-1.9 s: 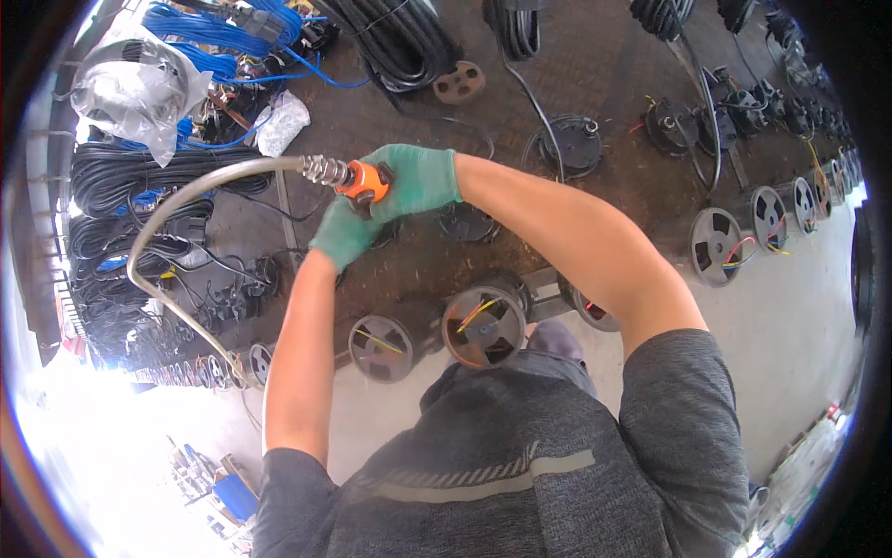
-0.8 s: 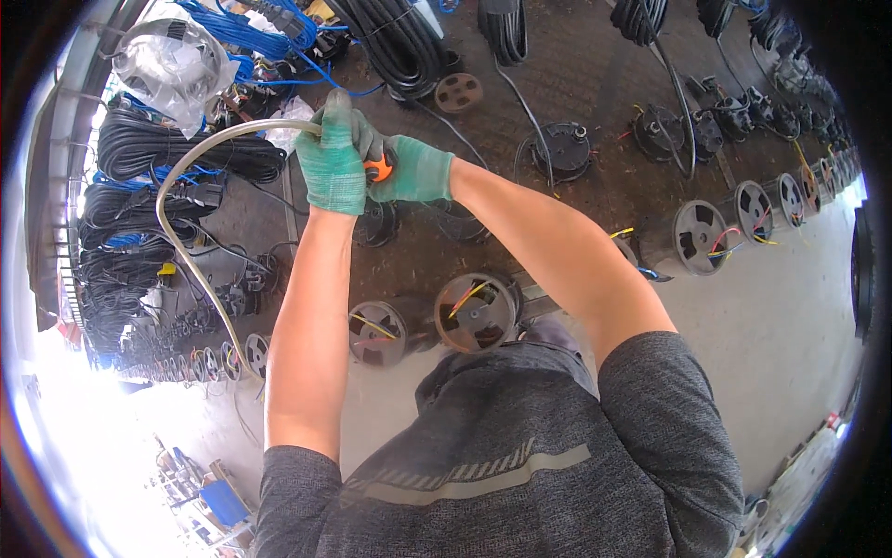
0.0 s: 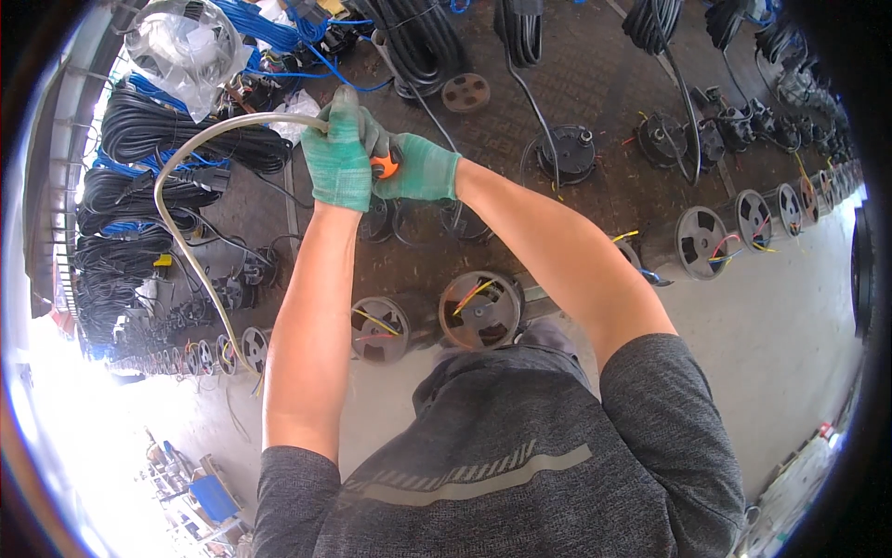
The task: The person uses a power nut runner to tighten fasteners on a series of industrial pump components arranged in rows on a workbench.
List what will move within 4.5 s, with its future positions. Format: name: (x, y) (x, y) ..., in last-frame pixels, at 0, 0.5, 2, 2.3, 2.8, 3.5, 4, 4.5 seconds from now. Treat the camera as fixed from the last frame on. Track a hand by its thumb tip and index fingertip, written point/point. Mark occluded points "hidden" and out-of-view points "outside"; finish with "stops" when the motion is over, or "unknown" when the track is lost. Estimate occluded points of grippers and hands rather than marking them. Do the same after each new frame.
orange pneumatic nut runner: (379, 162) (382, 157) (392, 149) (339, 160) (351, 177) (512, 56) (679, 61) (699, 74)
black pump cap with cord: (466, 220) (466, 220) (472, 218) (477, 216) (484, 213) (474, 218) (472, 215) (469, 212)
left hand: (349, 86)/(350, 135) (356, 77)/(356, 129) (486, 244)/(491, 229) (491, 235)/(500, 223) (503, 242)/(512, 224) (500, 245)/(503, 228) (577, 188)/(578, 178) (561, 184)/(573, 170)
right hand: (377, 193)/(361, 175) (375, 190)/(361, 170) (383, 179)/(371, 164) (351, 187)/(345, 171) (354, 204)/(335, 185) (462, 88)/(448, 50) (633, 69)/(632, 46) (667, 72)/(667, 55)

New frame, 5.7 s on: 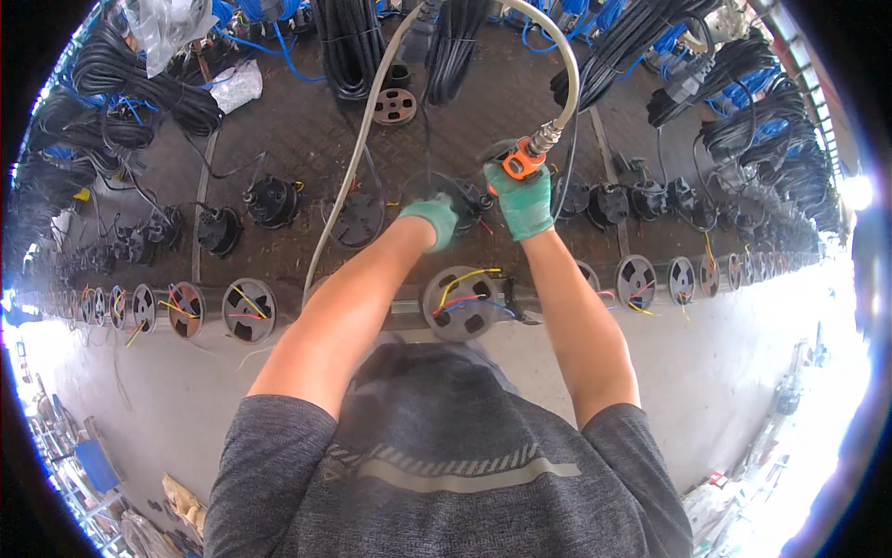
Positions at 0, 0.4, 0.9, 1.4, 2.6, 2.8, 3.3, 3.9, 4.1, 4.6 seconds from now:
orange pneumatic nut runner: (521, 163) (518, 159) (522, 163) (519, 163) (511, 166) (510, 167) (530, 171) (535, 165) (527, 164) (570, 158)
left hand: (433, 232)/(447, 222) (432, 235)/(448, 221) (432, 236)/(446, 223) (436, 236)/(444, 223) (433, 236)/(444, 224) (433, 235)/(444, 223) (439, 231)/(443, 221) (444, 232)/(445, 214) (443, 240)/(449, 225) (482, 207)/(482, 181)
right hand: (488, 169)/(494, 157) (485, 169)/(491, 158) (489, 170)/(495, 158) (485, 172)/(493, 159) (476, 177)/(484, 160) (475, 178)/(482, 161) (497, 185)/(497, 160) (506, 175)/(513, 155) (496, 181)/(501, 159) (534, 159)/(541, 142)

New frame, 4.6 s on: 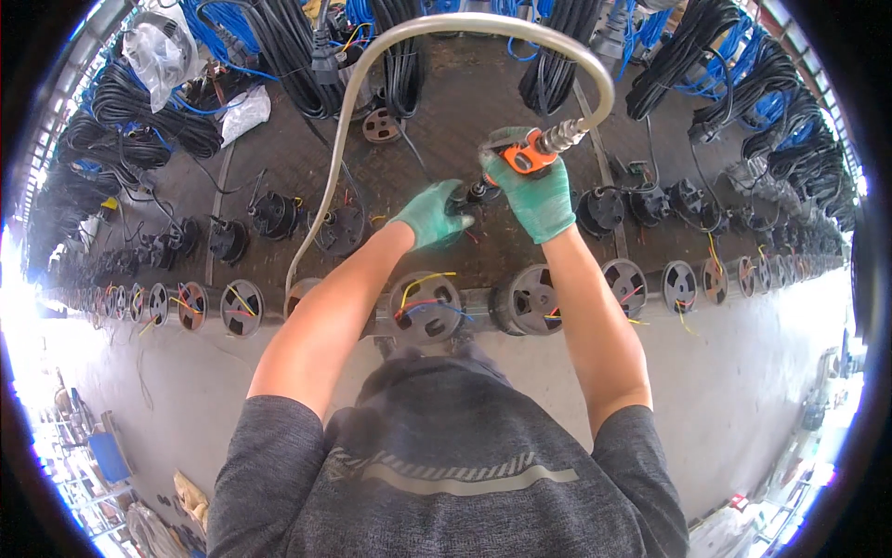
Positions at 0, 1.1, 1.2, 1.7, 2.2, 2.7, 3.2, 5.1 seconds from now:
orange pneumatic nut runner: (523, 156) (493, 174) (477, 183) (563, 275) (722, 325) (694, 142) (597, 129) (557, 138)
left hand: (461, 216)/(461, 192) (460, 325)/(453, 313) (455, 329)/(449, 312) (520, 382)/(515, 366) (603, 339)/(605, 305) (600, 219)/(588, 189) (559, 189)/(551, 177) (559, 247)/(549, 224)
right hand: (484, 161)/(491, 144) (437, 183)/(428, 144) (426, 192)/(417, 147) (526, 311)/(503, 209) (697, 351)/(689, 272) (660, 160)/(659, 124) (579, 146)/(571, 120) (543, 162)/(538, 146)

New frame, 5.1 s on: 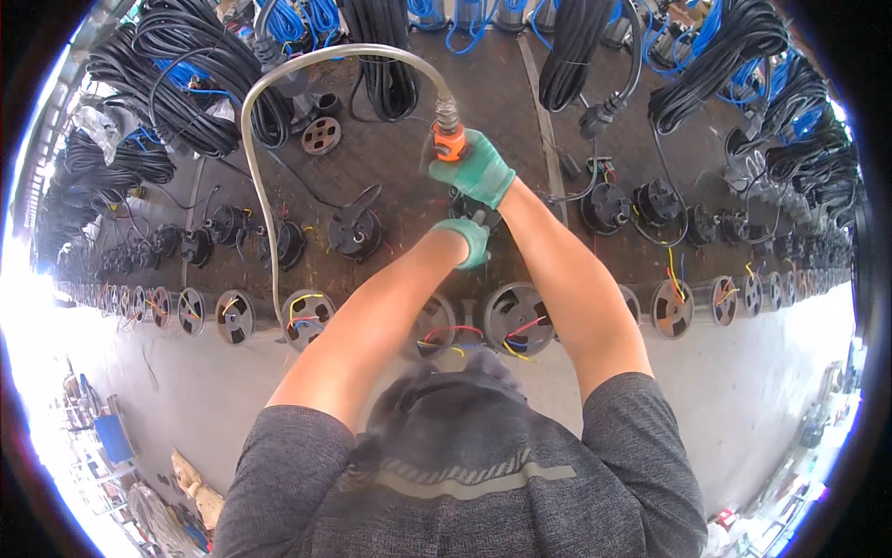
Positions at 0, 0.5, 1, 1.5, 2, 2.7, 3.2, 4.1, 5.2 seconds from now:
orange pneumatic nut runner: (449, 144) (448, 145) (443, 143) (439, 143) (439, 140) (536, 196) (517, 158) (605, 135) (488, 140)
left hand: (485, 257)/(481, 231) (490, 254)/(478, 239) (489, 256)/(475, 245) (488, 257)/(475, 245) (489, 257)/(481, 236) (483, 251)/(481, 224) (489, 256)/(483, 220) (523, 207)/(522, 184) (526, 185)/(521, 166)
right hand: (431, 172)/(425, 155) (430, 172)/(424, 155) (427, 171)/(421, 154) (421, 169)/(417, 150) (425, 166)/(414, 151) (495, 197)/(498, 180) (479, 168)/(486, 146) (563, 141)/(567, 120) (489, 173)/(481, 151)

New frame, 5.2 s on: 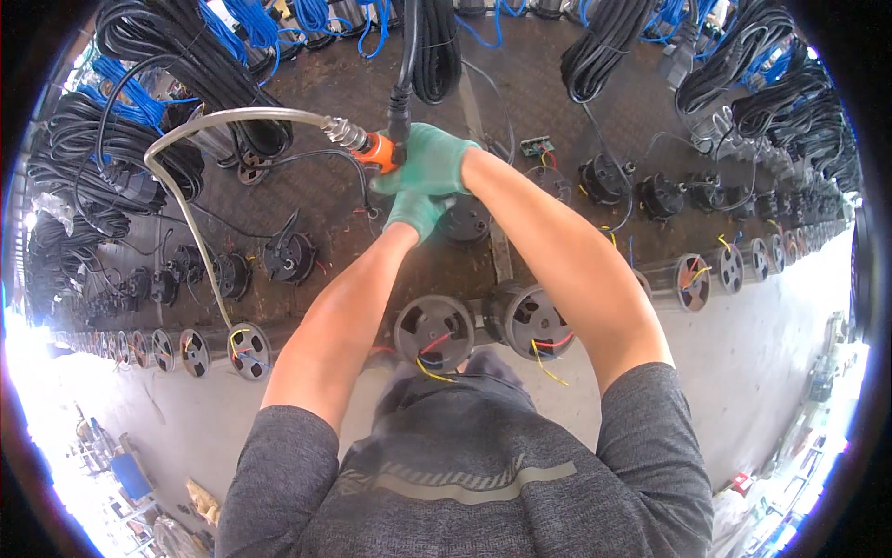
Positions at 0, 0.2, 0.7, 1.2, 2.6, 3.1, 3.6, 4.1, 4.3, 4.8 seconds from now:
orange pneumatic nut runner: (376, 151) (396, 137) (424, 124) (395, 135) (431, 134) (427, 137) (429, 139) (369, 198) (356, 229) (501, 158)
left hand: (447, 183)/(442, 164) (451, 199)/(442, 181) (441, 216)/(438, 202) (449, 256)/(453, 238) (467, 254)/(457, 240) (457, 250)/(456, 244) (452, 250)/(456, 243) (452, 243)/(452, 234) (450, 242)/(449, 232) (459, 241)/(457, 235)
right hand: (379, 187)/(375, 163) (393, 170)/(378, 153) (406, 155)/(397, 139) (396, 166)/(387, 143) (410, 162)/(404, 142) (409, 167)/(401, 153) (411, 169)/(401, 150) (375, 210)/(365, 186) (372, 239)/(358, 221) (457, 166)/(464, 147)

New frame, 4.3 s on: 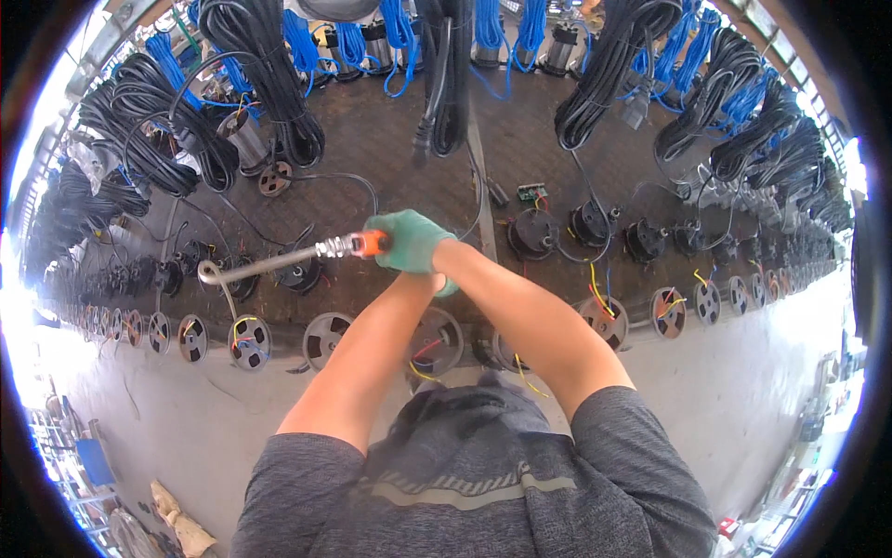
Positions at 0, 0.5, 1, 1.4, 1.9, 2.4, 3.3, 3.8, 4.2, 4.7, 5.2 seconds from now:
orange pneumatic nut runner: (368, 243) (498, 193) (512, 171) (592, 156) (614, 179) (610, 166) (530, 188) (539, 185) (546, 184) (546, 194) (563, 199)
black pump cap with cord: (532, 233) (532, 233) (532, 233) (532, 233) (532, 233) (532, 233) (533, 238) (533, 241) (532, 245) (514, 255) (516, 261)
left hand: (447, 272)/(446, 264) (455, 272)/(454, 267) (452, 279)/(455, 274) (458, 281)/(457, 273) (512, 254)/(507, 236) (529, 254)/(525, 231) (526, 246)/(524, 236) (535, 247)/(531, 235) (527, 253)/(525, 233) (504, 263)/(509, 230) (524, 231)/(512, 243)
right hand: (381, 254)/(371, 237) (461, 197)/(469, 182) (477, 190)/(480, 165) (556, 166)/(559, 133) (580, 184)/(575, 156) (575, 184)/(567, 158) (532, 218)/(514, 194) (541, 215)/(528, 200) (544, 214)/(533, 201) (540, 224)/(530, 200) (551, 222)/(544, 202)

